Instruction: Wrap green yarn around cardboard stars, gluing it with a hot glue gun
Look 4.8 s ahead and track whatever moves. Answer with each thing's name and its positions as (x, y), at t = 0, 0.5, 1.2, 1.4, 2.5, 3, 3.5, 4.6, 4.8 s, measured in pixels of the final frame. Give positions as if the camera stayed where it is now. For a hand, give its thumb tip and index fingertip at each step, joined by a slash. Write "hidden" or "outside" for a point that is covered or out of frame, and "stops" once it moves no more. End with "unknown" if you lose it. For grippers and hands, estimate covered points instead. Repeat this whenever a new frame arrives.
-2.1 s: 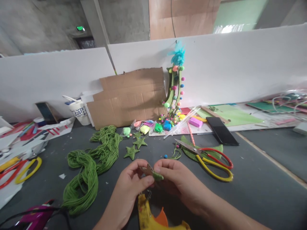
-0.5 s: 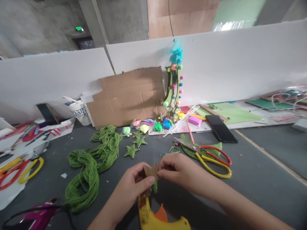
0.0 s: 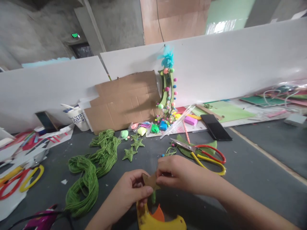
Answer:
cardboard star partly wrapped in green yarn: (151, 181) (141, 169) (129, 160) (127, 157) (130, 161) (130, 162) (129, 161) (118, 155) (124, 157)
yellow hot glue gun: (153, 221) (153, 221) (144, 214) (157, 186) (159, 169) (158, 169) (157, 168) (142, 206) (144, 202)
loose strand of green yarn: (170, 151) (165, 159) (165, 152) stops
left hand: (155, 189)/(152, 189) (145, 171)/(143, 167) (132, 161)/(128, 158) (130, 160)/(125, 157) (135, 163)/(128, 159) (134, 164)/(128, 161) (132, 163)/(127, 161) (121, 156)/(117, 155) (126, 159)/(122, 157)
right hand: (159, 181)/(161, 186) (166, 156)/(158, 158) (157, 212)/(154, 213) (162, 195)/(160, 191) (153, 176)/(157, 178) (152, 176)/(152, 174) (152, 175)/(153, 174) (158, 218)/(154, 209) (159, 216)/(155, 202)

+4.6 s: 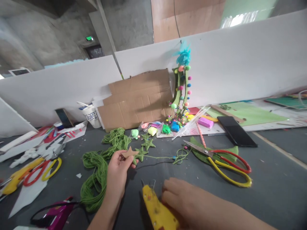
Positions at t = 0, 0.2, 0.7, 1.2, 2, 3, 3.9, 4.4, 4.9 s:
cardboard star partly wrapped in green yarn: (130, 154) (137, 156) (151, 170) (162, 180) (153, 170) (162, 189) (167, 205) (164, 187) (161, 182)
yellow hot glue gun: (158, 211) (159, 206) (165, 212) stops
loose strand of green yarn: (179, 156) (179, 156) (183, 156) (183, 153) (184, 159) (184, 158) (187, 160) (192, 161) (190, 162)
left hand: (134, 155)/(129, 153) (138, 159)/(134, 156) (155, 175)/(150, 168) (164, 186)/(160, 179) (156, 172)/(154, 169) (169, 197)/(164, 188) (170, 211)/(164, 197) (168, 193)/(163, 189) (163, 185)/(158, 181)
right hand: (174, 226)/(170, 216) (174, 223)/(170, 208) (168, 181)/(166, 178) (170, 171)/(170, 175) (169, 182)/(163, 189) (170, 186)/(169, 191) (163, 193)/(168, 193) (169, 187)/(171, 187) (163, 185)/(167, 186)

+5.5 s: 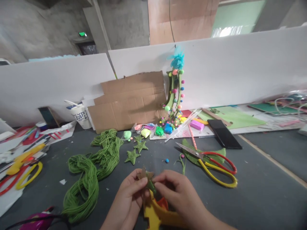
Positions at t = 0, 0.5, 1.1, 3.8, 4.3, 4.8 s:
cardboard star partly wrapped in green yarn: (146, 177) (145, 178) (141, 174) (140, 170) stops
yellow hot glue gun: (157, 215) (157, 215) (157, 215) hidden hidden (164, 188)
left hand: (151, 180)/(147, 176) (147, 180)/(142, 179) (145, 176)/(145, 173) (143, 169)/(138, 171) stops
right hand: (156, 184)/(154, 188) (157, 190)/(154, 196) (160, 194)/(150, 183) unknown

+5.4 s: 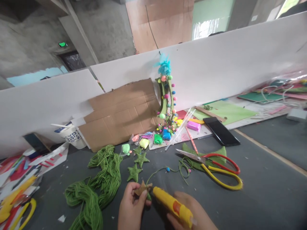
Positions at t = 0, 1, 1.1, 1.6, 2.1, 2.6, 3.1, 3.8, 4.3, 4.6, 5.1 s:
cardboard star partly wrapped in green yarn: (143, 189) (143, 189) (144, 190) (143, 189) (128, 183) (145, 194) (145, 185) (148, 192) (157, 196) (156, 197) (160, 198)
yellow hot glue gun: (173, 206) (173, 204) (173, 204) (173, 202) (160, 223) outside stops
left hand: (148, 190)/(142, 191) (149, 189)/(142, 190) (149, 189)/(142, 190) (148, 189)/(142, 190) (134, 183)/(130, 183) (152, 199)/(147, 194) (149, 187)/(145, 184) (152, 197)/(152, 190) (163, 205)/(160, 189) (162, 205)/(158, 191) (162, 202)/(158, 196)

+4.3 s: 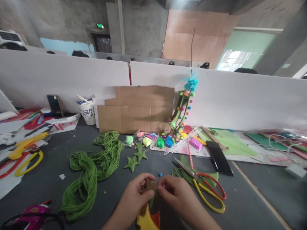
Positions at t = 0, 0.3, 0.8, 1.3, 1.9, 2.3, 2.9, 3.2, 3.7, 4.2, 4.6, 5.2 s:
cardboard star partly wrapped in green yarn: (152, 187) (152, 187) (154, 189) (151, 185) (145, 179) (145, 177) (148, 183) (153, 188) (150, 183) (144, 175) (142, 176) (152, 184)
loose strand of green yarn: (177, 172) (178, 171) (178, 174) (178, 177) (177, 178) (177, 179) (179, 177) (182, 174) (182, 184) (181, 185) (180, 186) (180, 174)
left hand: (155, 195)/(156, 182) (157, 193)/(155, 182) (157, 191)/(153, 187) (154, 188)/(151, 185) (150, 180)/(144, 183) (148, 180)/(143, 182) (153, 186)/(150, 187) (159, 193)/(152, 191) (155, 187)/(153, 179) (149, 177)/(147, 174) (150, 178)/(145, 179) (159, 188)/(153, 187)
right hand: (162, 189)/(160, 194) (158, 188)/(161, 192) (158, 186)/(162, 189) (156, 186)/(159, 190) (155, 191)/(152, 195) (156, 197)/(153, 200) (156, 190)/(157, 197) (162, 191)/(162, 193) (156, 188)/(156, 190) (152, 187)/(147, 190) (150, 189)/(145, 193) (160, 186)/(160, 188)

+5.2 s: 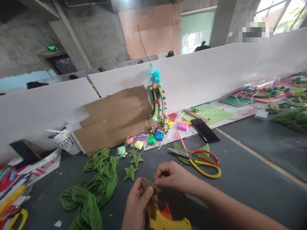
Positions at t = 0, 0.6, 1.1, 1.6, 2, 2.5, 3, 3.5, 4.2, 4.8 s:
cardboard star partly wrapped in green yarn: (149, 187) (146, 184) (140, 183) (141, 184) (145, 187) (150, 189) (152, 190) (150, 186) (141, 185) (147, 188)
loose strand of green yarn: (175, 163) (178, 170) (177, 173) (177, 171) (177, 167) (182, 192) (177, 168) (177, 172) (173, 177) (156, 185)
left hand: (155, 187)/(152, 188) (151, 184)/(147, 182) (145, 182)/(144, 180) (148, 183)/(145, 185) (152, 186)/(148, 189) (156, 188)/(150, 190) (158, 192)/(154, 191) (154, 185)/(151, 185) (146, 183)/(143, 183) (153, 188)/(151, 190)
right hand: (157, 184)/(158, 186) (152, 183)/(153, 185) (152, 189)/(151, 197) (151, 190)/(153, 195) (156, 184)/(156, 189) (158, 185)/(160, 188) (159, 188)/(163, 188) (155, 185)/(160, 187) (147, 186)/(152, 189) (158, 184)/(159, 191)

